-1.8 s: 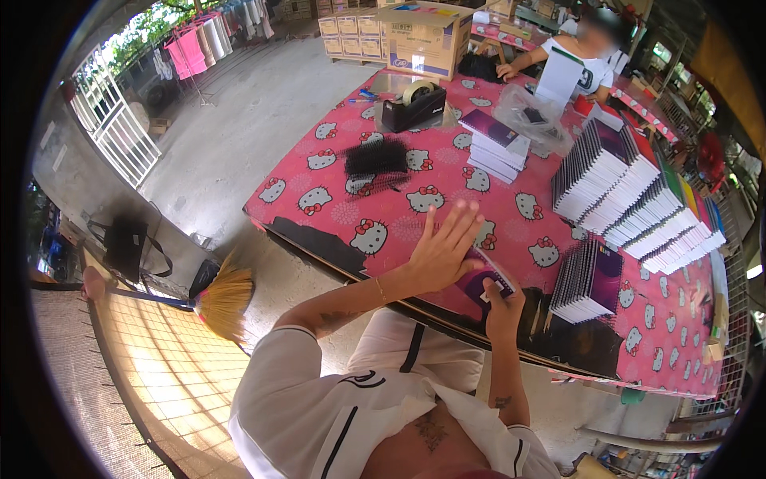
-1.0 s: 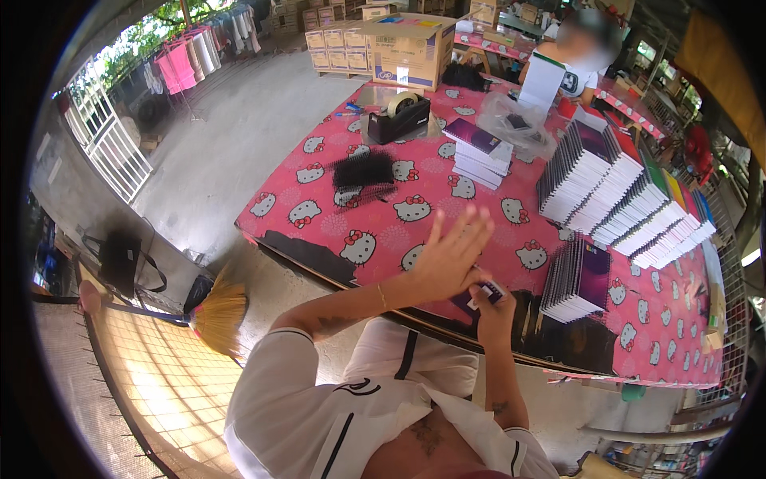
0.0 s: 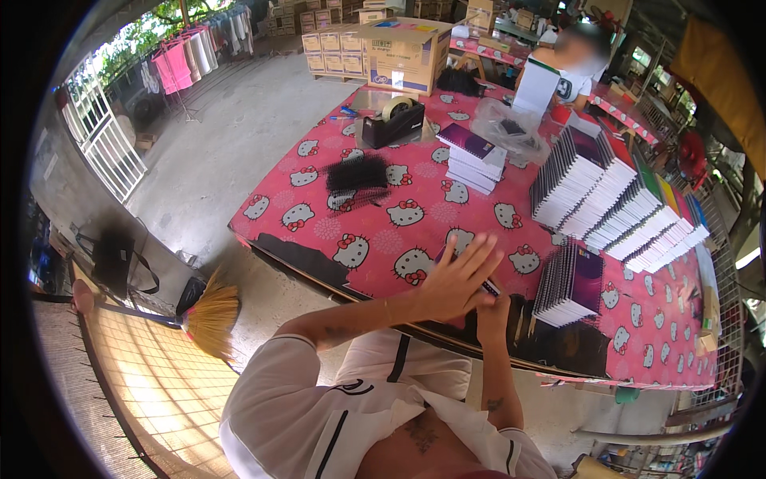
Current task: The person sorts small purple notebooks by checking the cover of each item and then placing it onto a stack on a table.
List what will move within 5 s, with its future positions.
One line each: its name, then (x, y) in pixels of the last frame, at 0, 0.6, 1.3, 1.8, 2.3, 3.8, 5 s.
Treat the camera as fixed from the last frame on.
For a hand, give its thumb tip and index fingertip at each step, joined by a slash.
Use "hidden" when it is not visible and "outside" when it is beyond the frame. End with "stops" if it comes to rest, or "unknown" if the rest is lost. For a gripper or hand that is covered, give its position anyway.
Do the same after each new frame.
purple spiral notebook: (479, 287) (459, 282) (470, 294) (473, 294) (585, 272) stops
stack of unbound purple notebooks: (473, 150) (473, 150) (473, 150) (473, 150) (473, 150) (463, 151) (450, 150)
left hand: (489, 314)/(493, 262) (473, 319)/(482, 276) (476, 290)/(477, 280) (469, 293)/(474, 284) (565, 268)/(578, 268) (449, 134)/(448, 139) (435, 133)/(433, 136)
right hand: (477, 287)/(484, 267) (468, 290)/(467, 281) (487, 298)/(487, 290) (486, 295)/(491, 292) (575, 305)/(600, 290) (467, 188)/(487, 174) (462, 195)/(480, 174)

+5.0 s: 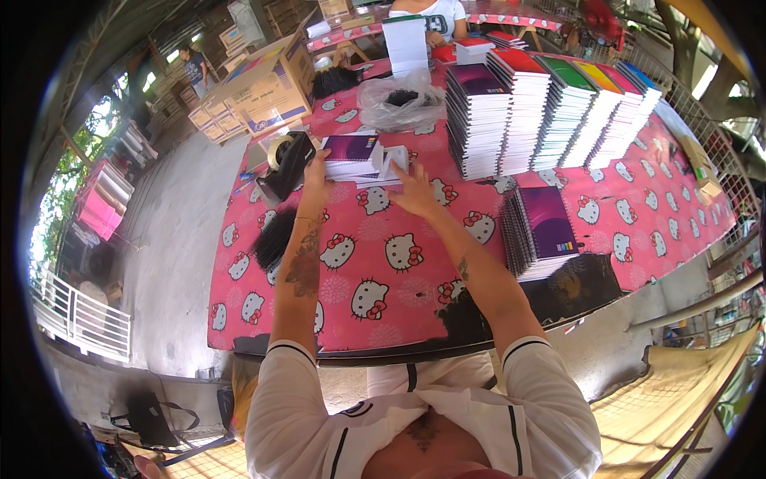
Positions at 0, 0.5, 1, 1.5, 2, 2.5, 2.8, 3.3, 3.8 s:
stack of unbound purple notebooks: (353, 156) (351, 165) (343, 156) (340, 162) (320, 190) (366, 241) (401, 276) stops
left hand: (329, 148)/(331, 150) (324, 163)/(327, 162) (316, 160)/(321, 156) (313, 170)/(323, 165) (294, 198)/(303, 191) (340, 247)/(325, 229) (387, 294)/(359, 238) (397, 294)/(374, 249) (405, 281)/(367, 229)
right hand: (388, 193)/(395, 161) (393, 171)/(385, 175) (392, 154)/(392, 159) (386, 153)/(390, 159) (414, 142)/(415, 149) (399, 232)/(414, 199) (421, 289)/(429, 222) (418, 286)/(435, 223) (421, 290)/(439, 229)

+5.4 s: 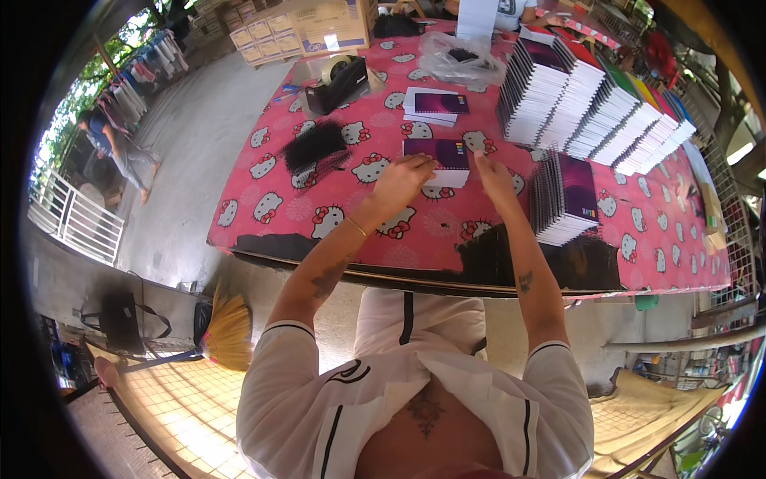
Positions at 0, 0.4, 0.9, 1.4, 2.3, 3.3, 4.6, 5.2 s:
purple spiral notebook: hidden (439, 149) (443, 129) (442, 224) (442, 223) (445, 221) (456, 220) (455, 232)
left hand: (433, 178)/(437, 163) (429, 163)/(432, 156) (424, 143)/(427, 136) (333, 160)/(329, 153) (401, 214)/(400, 201) (409, 203)/(411, 198) (448, 242)/(431, 192) (464, 265)/(454, 213)
right hand: (474, 153)/(477, 160) (464, 182)/(469, 165) (463, 183)/(479, 160) (451, 229)/(455, 212) (450, 226)/(445, 213) (454, 229)/(453, 217) (459, 230)/(458, 215) (457, 241)/(455, 228)

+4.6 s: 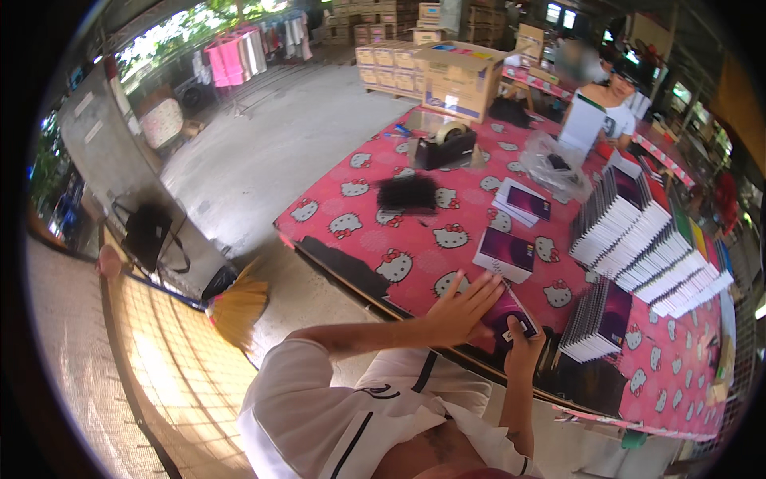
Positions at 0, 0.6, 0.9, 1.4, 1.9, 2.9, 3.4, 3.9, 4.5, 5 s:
purple spiral notebook: (507, 311) (503, 321) (502, 315) (489, 316) (489, 315) (532, 318) (616, 314) stops
left hand: (494, 327)/(500, 279) (500, 351)/(511, 304) (499, 352)/(509, 307) (496, 358)/(505, 316) (499, 355)/(511, 317) (522, 324)/(533, 314) (623, 293)/(632, 285) (505, 266)/(509, 258) (507, 254)/(510, 253) (511, 245)/(512, 243)
right hand: (507, 321)/(511, 308) (501, 329)/(504, 318) (503, 325)/(505, 312) (492, 329)/(497, 315) (490, 328)/(499, 314) (535, 334)/(550, 322) (625, 322)/(640, 311) (548, 326)/(556, 310) (521, 282)/(531, 269) (531, 275)/(536, 260)

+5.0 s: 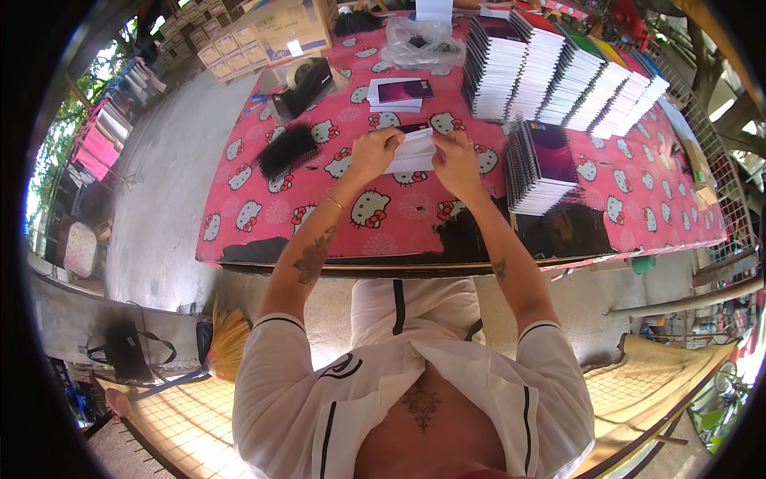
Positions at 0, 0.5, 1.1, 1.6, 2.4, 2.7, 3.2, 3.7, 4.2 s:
purple spiral notebook: (414, 139) (407, 137) (394, 105) (397, 198) (414, 209) (420, 212) (427, 203) stops
left hand: (400, 137)/(401, 135) (403, 141)/(402, 133) (375, 118)/(377, 109) (370, 163)/(375, 148) (387, 211)/(396, 181) (380, 203)/(373, 173) (319, 159)/(321, 151) (383, 198)/(384, 188) (393, 193)/(393, 186)
right hand: (438, 155)/(434, 137) (433, 146)/(427, 124) (446, 167)/(448, 143) (423, 208)/(416, 185) (427, 212)/(435, 182) (436, 217)/(441, 204) (436, 211)/(431, 196) stops

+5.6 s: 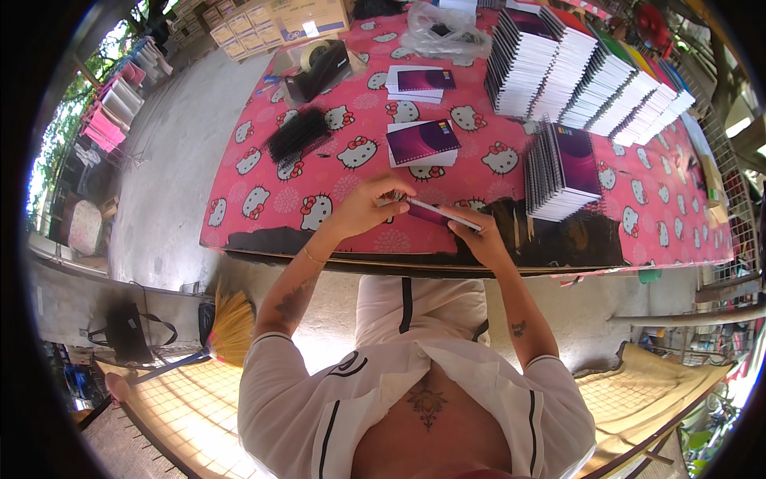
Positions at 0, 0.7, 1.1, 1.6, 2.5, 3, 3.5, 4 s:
purple spiral notebook: (440, 216) (445, 212) (450, 212) (443, 222) (438, 222) (437, 220) (435, 221) (428, 228)
left hand: (408, 201)/(412, 194) (414, 198)/(418, 187) (427, 227)/(416, 187) (415, 215)/(419, 198) (433, 241)/(416, 194) (445, 251)/(426, 204) (448, 240)/(426, 188) (423, 234)/(418, 210)
right hand: (451, 225)/(443, 208) (452, 220)/(445, 202) (455, 216)/(451, 198) (449, 228)/(443, 210) (447, 221)/(444, 203) (446, 227)/(441, 211) (435, 229)/(431, 212) (433, 229)/(429, 214)

